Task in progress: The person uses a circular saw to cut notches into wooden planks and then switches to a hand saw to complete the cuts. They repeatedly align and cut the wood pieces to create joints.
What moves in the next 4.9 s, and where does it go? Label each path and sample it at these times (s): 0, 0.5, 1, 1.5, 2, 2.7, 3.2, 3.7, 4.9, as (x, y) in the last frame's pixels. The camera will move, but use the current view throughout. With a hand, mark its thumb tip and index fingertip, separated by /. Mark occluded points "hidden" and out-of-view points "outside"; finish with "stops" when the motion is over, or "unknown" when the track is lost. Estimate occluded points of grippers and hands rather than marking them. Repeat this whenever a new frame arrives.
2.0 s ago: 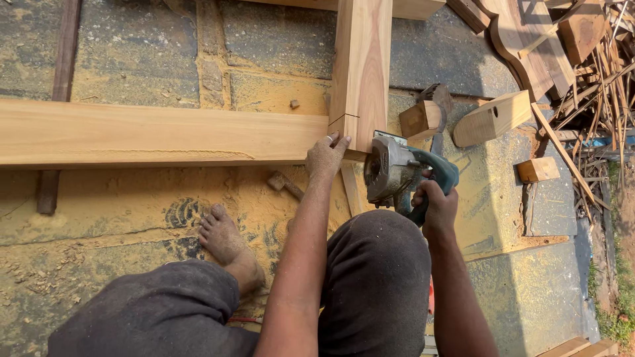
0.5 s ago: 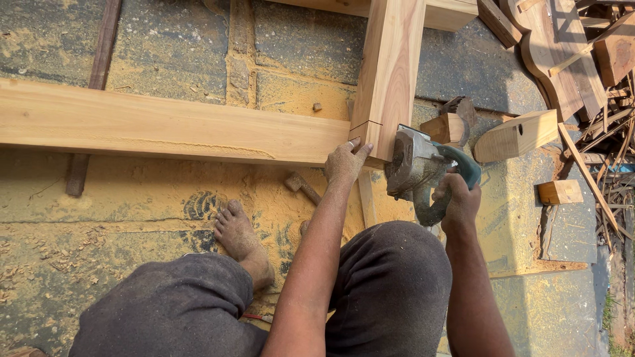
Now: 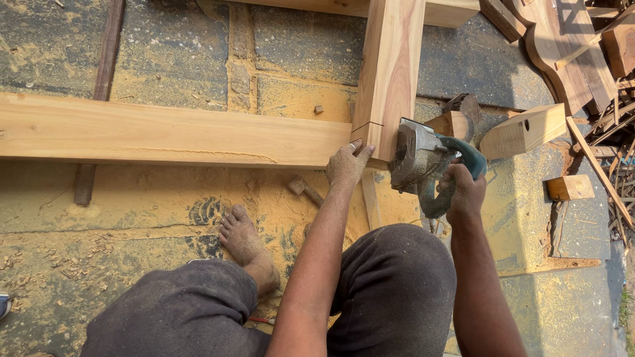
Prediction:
teal and silver circular saw: (432, 165) (432, 160) (433, 167) (419, 198) (411, 189) (408, 185) (409, 178) (411, 173) (412, 159)
square wooden beam with reddish grain: (389, 75) (389, 78) (390, 78) (389, 80) (391, 96) (391, 98) (391, 84) (390, 79) (391, 73)
right hand: (453, 167)/(454, 162) (453, 163)/(454, 157) (453, 170)/(454, 160) (447, 212)/(447, 200) (435, 201)/(438, 189) (433, 196)/(437, 185) (434, 190)/(438, 182) (436, 181)/(438, 169) (437, 164)/(439, 159)

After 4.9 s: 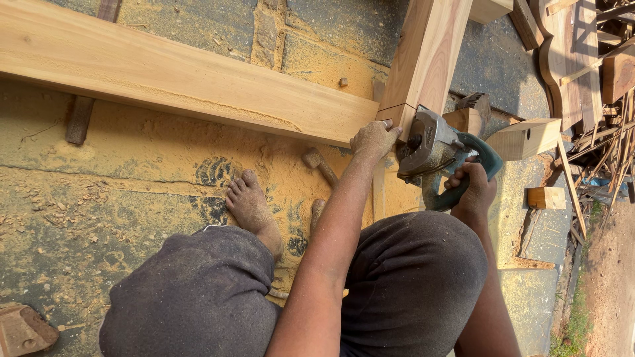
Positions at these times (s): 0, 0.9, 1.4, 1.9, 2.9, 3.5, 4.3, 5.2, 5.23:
teal and silver circular saw: (442, 155) (444, 145) (446, 147) (440, 173) (425, 218) (418, 228) (455, 232) stops
square wooden beam with reddish grain: (427, 61) (425, 58) (424, 70) (424, 70) (424, 70) (424, 70) (448, 35) (433, 41) (434, 40)
left hand: (400, 131)/(389, 126) (398, 134)/(386, 127) (373, 116)/(371, 117) (335, 105)/(336, 103) (329, 123)/(328, 119) (337, 126)/(333, 124) (397, 139)/(366, 126) (394, 140)/(370, 143) (390, 140)/(368, 147)
right hand: (467, 164)/(469, 160) (468, 154)/(469, 151) (471, 152)/(471, 143) (462, 180)/(462, 170) (438, 234)/(437, 235) (436, 244)/(432, 245) (450, 148)/(441, 146) (443, 78)/(449, 81) (437, 81)/(448, 82)

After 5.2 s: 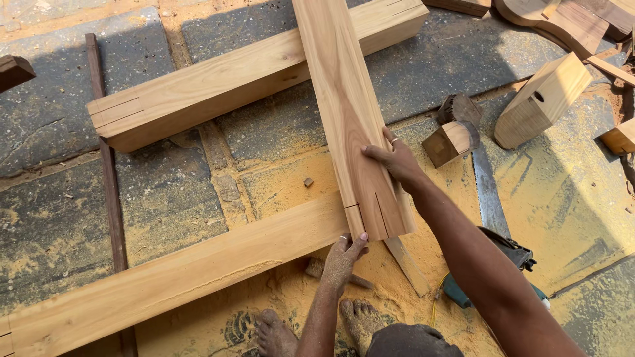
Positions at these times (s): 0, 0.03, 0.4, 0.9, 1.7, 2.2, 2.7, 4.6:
square wooden beam with reddish grain: (347, 109) (346, 108) (339, 132) (344, 116) (306, 124) (282, 141) (273, 135) (253, 215)
left hand: (362, 231)/(354, 234) (359, 232)/(355, 238) (297, 220)/(304, 221) (352, 187)/(380, 154) (339, 189)/(363, 162) (335, 203)/(360, 155) (271, 155)/(294, 117) (234, 264)/(209, 209)
right hand: (363, 148)/(386, 128) (361, 154)/(384, 131) (352, 205)/(373, 167) (384, 256)/(406, 220) (373, 220)/(386, 185) (394, 223)/(392, 185) (389, 218)/(395, 182) (385, 180)/(370, 137)

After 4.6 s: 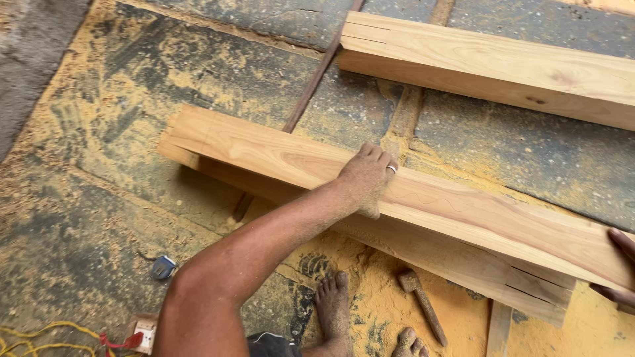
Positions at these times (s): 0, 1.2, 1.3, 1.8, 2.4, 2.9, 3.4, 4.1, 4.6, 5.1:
teal and silver circular saw: hidden outside outside outside outside outside (578, 350) (565, 329) (558, 321) (555, 319)
square wooden beam with reddish grain: (397, 194) (344, 183) (344, 183) (344, 183) (329, 182) (345, 179) (345, 174) (358, 179) stops
left hand: (372, 218)/(390, 161) (353, 292)/(362, 253) (351, 306)/(361, 265) (351, 335)/(361, 292) (430, 248)/(428, 202) (446, 247)/(449, 188) (453, 245)/(451, 181) (445, 239)/(452, 179) (445, 236)/(453, 177) (447, 235)/(455, 177)
right hand: (563, 277)/(593, 224) outside outside outside outside outside outside/(615, 350) (618, 343)/(614, 332) (619, 336)/(615, 325) (616, 335)/(614, 324)

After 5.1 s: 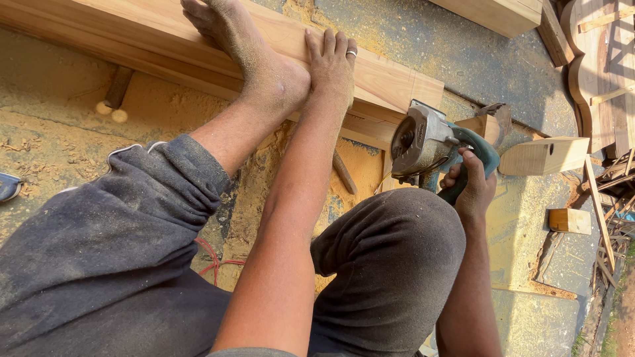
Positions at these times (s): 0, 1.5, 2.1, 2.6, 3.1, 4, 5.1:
teal and silver circular saw: (437, 149) (437, 139) (438, 135) (442, 129) (442, 125) (442, 117) (445, 109)
left hand: (337, 104)/(351, 38) (345, 80)/(354, 37) (348, 81)/(354, 40) (347, 79)/(354, 39) stops
right hand: (468, 154)/(462, 151) (470, 142)/(464, 140) (470, 137)/(466, 139) (476, 130)/(468, 131) (473, 125)/(470, 123) (476, 114)/(471, 120) (479, 104)/(475, 110)

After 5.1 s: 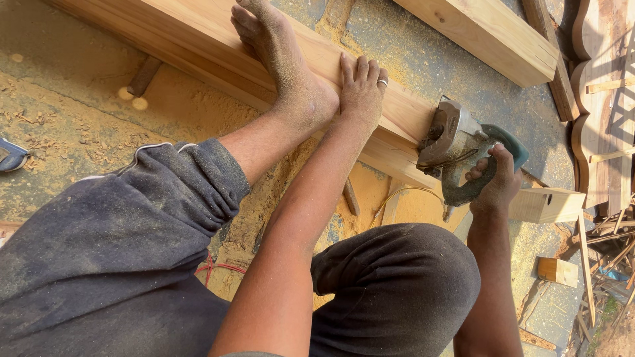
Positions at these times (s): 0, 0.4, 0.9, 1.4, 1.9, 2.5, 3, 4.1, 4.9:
teal and silver circular saw: (464, 148) (466, 144) (471, 130) (472, 120) (471, 119) (470, 120) (476, 128) (398, 274) (401, 309)
square wooden beam with reddish grain: (266, 57) (266, 53) (264, 53) (261, 48) (253, 43) (249, 38) (249, 32) (293, 83) hidden
left hand: (370, 102)/(382, 68) (371, 102)/(382, 68) (370, 98)/(381, 66) (368, 98)/(379, 65) (364, 103)/(378, 65) (359, 112)/(377, 65) (358, 120)/(380, 69) (355, 143)/(362, 95) unknown
right hand: (498, 148)/(493, 152) (500, 143)/(493, 147) (503, 125)/(499, 124) (505, 114)/(499, 114) (503, 111)/(498, 111) (501, 114)/(498, 113) (499, 123)/(496, 120) (417, 291)/(415, 289) (422, 340)/(412, 339)

